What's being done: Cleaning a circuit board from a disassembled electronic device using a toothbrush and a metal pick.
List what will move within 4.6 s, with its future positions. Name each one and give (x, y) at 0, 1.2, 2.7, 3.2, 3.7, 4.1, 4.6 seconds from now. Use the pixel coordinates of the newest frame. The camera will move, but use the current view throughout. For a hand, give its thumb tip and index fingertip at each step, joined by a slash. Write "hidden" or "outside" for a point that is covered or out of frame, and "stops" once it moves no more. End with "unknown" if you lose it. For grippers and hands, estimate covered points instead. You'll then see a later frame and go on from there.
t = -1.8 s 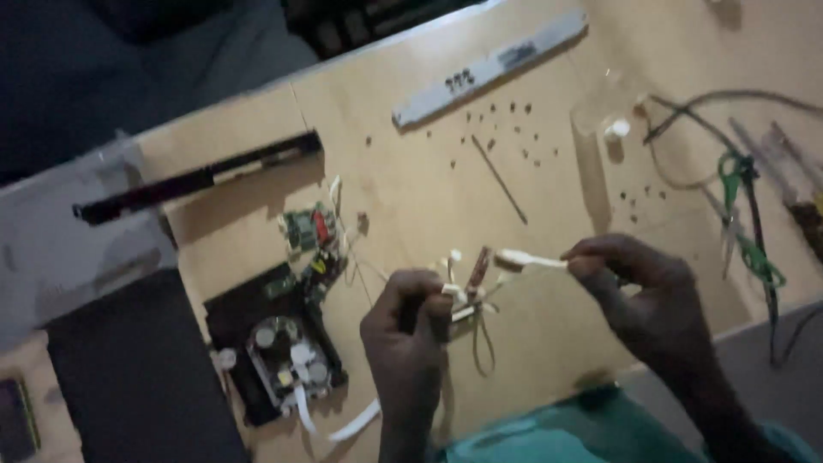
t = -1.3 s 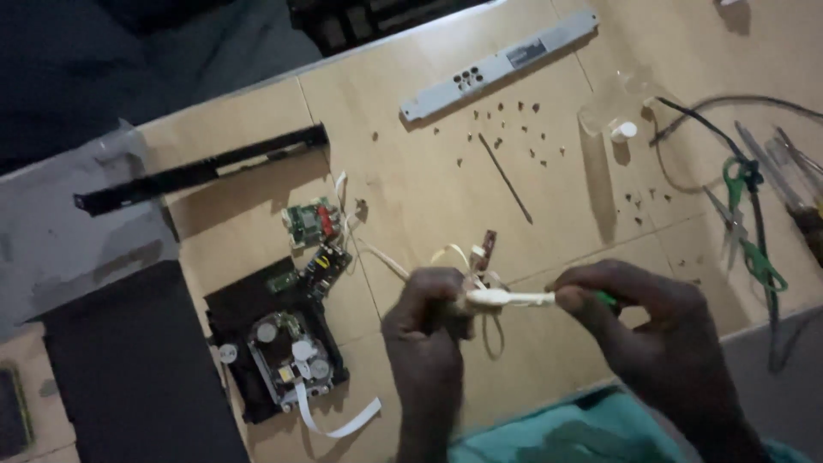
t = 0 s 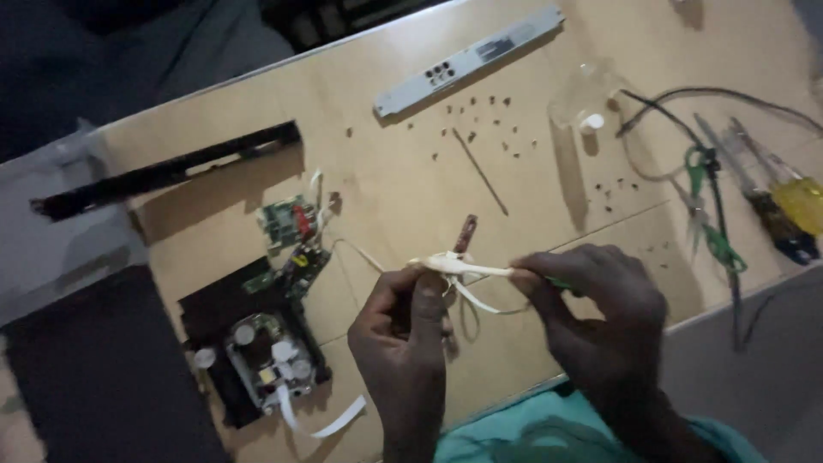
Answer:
green and white toothbrush: (512, 273) (547, 233) (534, 266) stops
thin metal pick: (480, 171) (480, 171) (480, 171) (505, 150) (613, 230) hidden hidden
circuit board with ribbon cables: (442, 289) (452, 304) (441, 297) (440, 290) (443, 293) (443, 293) (433, 301)
left hand: (429, 278)/(438, 276) (426, 285)/(434, 274) (422, 280)/(423, 273) (411, 282)/(412, 271) (376, 252)/(341, 226) (458, 369)/(452, 350) (432, 340)/(415, 310)
right hand: (512, 272)/(518, 265) (550, 230)/(555, 227) (530, 185)/(530, 178) (517, 181)/(524, 180) (601, 222)/(609, 233) (564, 292)/(534, 296) (456, 300)/(448, 298)

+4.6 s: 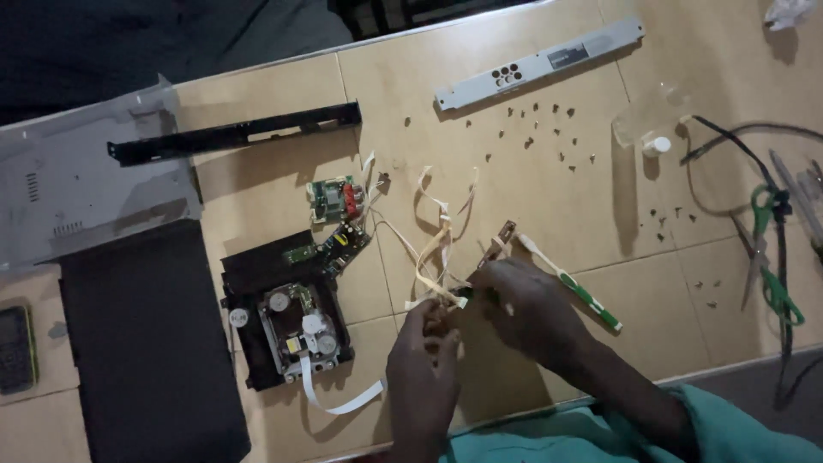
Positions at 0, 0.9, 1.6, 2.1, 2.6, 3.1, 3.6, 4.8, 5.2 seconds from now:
thin metal pick: hidden (620, 281) (805, 246) (776, 258) (792, 251) (804, 267) hidden outside (787, 301)
circuit board with ribbon cables: (460, 296) (507, 331) (578, 282) (571, 274) (572, 282) (582, 284) (582, 297) stops
left hand: (453, 333)/(440, 302) (492, 314)/(507, 318) (562, 259)/(583, 279) (555, 251)/(579, 256) (561, 264)/(574, 280) (576, 266)/(584, 277) (576, 275)/(581, 300) (577, 273)/(581, 304) (586, 270)/(591, 287)
right hand: (483, 299)/(477, 295) (558, 284)/(568, 283) (688, 269)/(668, 266) (664, 291)/(686, 277) (661, 278)/(686, 272) (666, 287)/(704, 276) (674, 298)/(663, 292) (676, 271)/(722, 257) (662, 290)/(666, 286)

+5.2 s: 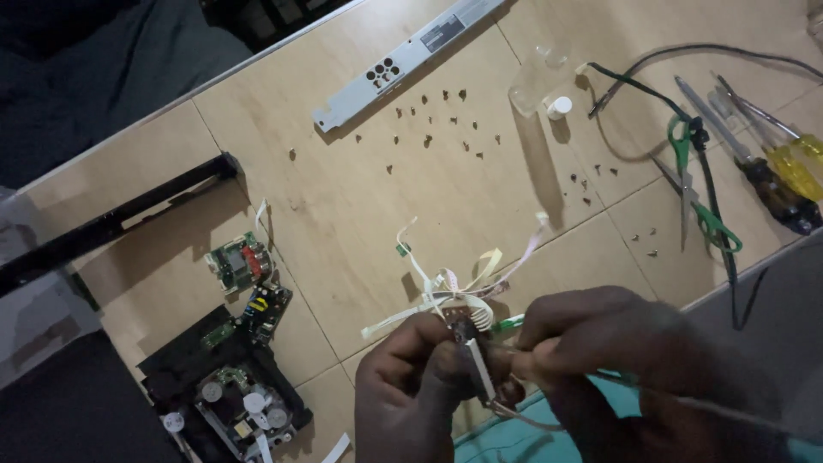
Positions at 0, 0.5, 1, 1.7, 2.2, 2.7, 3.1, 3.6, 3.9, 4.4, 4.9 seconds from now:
thin metal pick: (643, 388) (634, 385) (641, 399) (638, 389) (631, 352) (629, 396) (638, 317) (627, 383) (597, 353) (601, 393) (630, 327)
circuit board with ribbon cables: (475, 359) (470, 367) (477, 364) (465, 360) (463, 360) (463, 351) (463, 350) (464, 342) (460, 348) (466, 347) (462, 356)
left hand: (463, 337)/(496, 323) (461, 346)/(489, 337) (459, 346)/(489, 346) (449, 341)/(482, 319) (445, 338)/(461, 342) (439, 340)/(456, 334) (435, 330)/(464, 303) (465, 344)/(466, 319) (457, 354)/(462, 295) (469, 355)/(462, 316) (449, 373)/(479, 308)
right hand: (536, 357)/(537, 352) (524, 371)/(536, 352) (535, 375)/(546, 364) (533, 376)/(550, 354) (515, 348)/(546, 343) (542, 425)/(548, 366) (547, 340)/(568, 330) (558, 371)/(551, 346) (524, 357)/(545, 349) (579, 409)/(546, 365) (538, 348)/(557, 345)

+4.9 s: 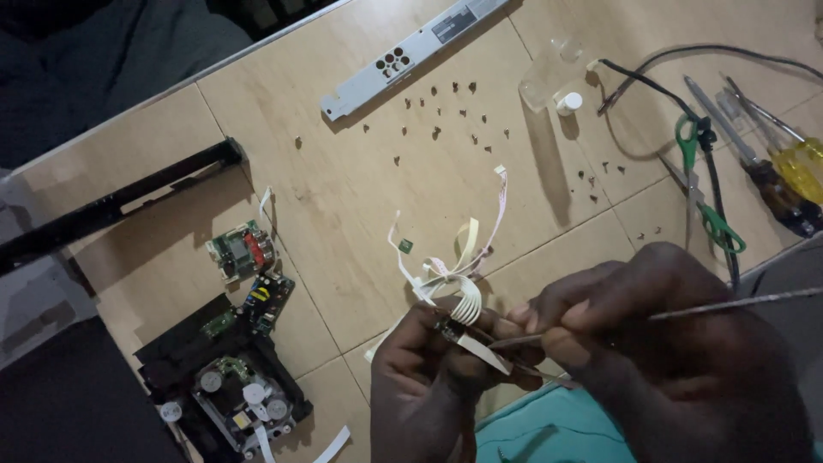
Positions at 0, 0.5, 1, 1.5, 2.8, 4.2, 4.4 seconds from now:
thin metal pick: (658, 316) (610, 394) (652, 321) (650, 380) (643, 334) hidden hidden
circuit board with ribbon cables: (478, 346) (481, 340) (469, 346) (454, 340) (447, 352) (423, 375) (426, 375)
left hand: (470, 361)/(492, 299) (483, 341)/(477, 312) (457, 365)/(473, 300) (468, 347)/(456, 316) (451, 365)/(468, 320) (438, 380)/(426, 346) (445, 396)/(420, 355)
right hand: (560, 338)/(581, 335) (580, 428)/(551, 376) (553, 347)/(575, 337) (582, 386)/(579, 345) (552, 361)/(571, 341) unknown

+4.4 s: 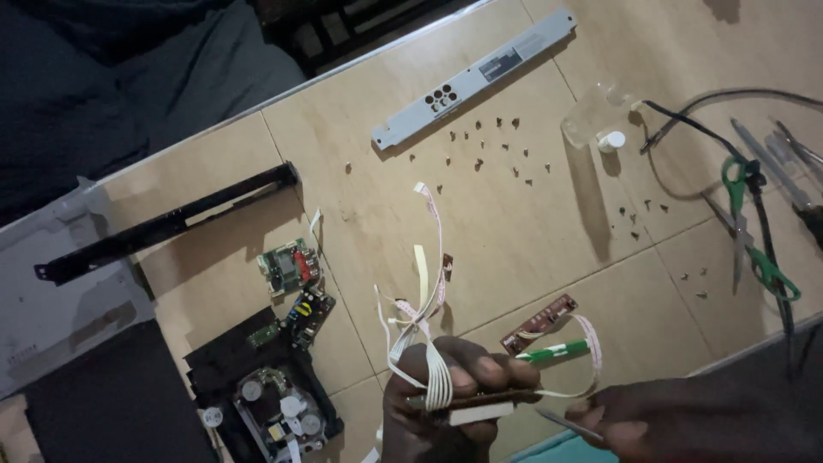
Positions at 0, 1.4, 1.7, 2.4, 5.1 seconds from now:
circuit board with ribbon cables: (473, 405) (472, 409) (468, 407) (459, 386) hidden
left hand: (492, 427)/(467, 385) (477, 427)/(480, 387) (473, 424)/(474, 386) (450, 365)/(492, 343) unknown

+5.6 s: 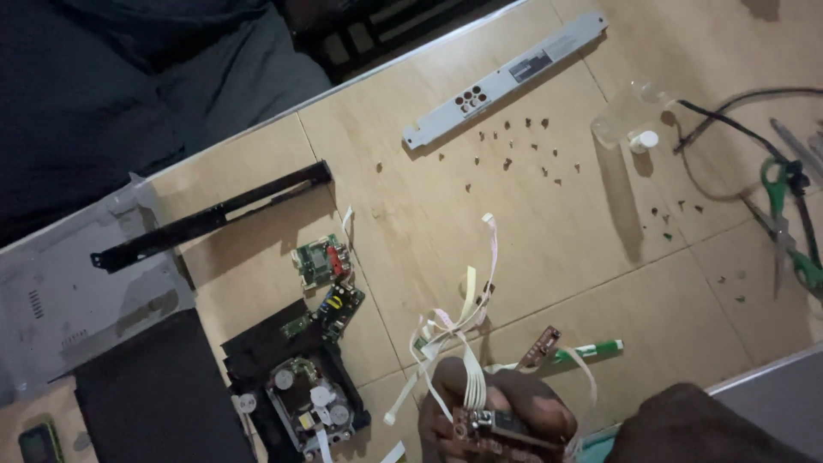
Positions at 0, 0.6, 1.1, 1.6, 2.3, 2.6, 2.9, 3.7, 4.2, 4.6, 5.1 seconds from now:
thin metal pick: hidden (655, 458) (626, 435) (631, 441) (617, 457) (625, 448) (625, 453) (625, 413) (611, 403) (609, 374) (615, 385)
circuit board with ribbon cables: hidden (523, 394) (516, 395) (517, 403) (494, 429) (494, 436) (493, 436) (491, 450) (490, 439) (489, 432) (500, 430)

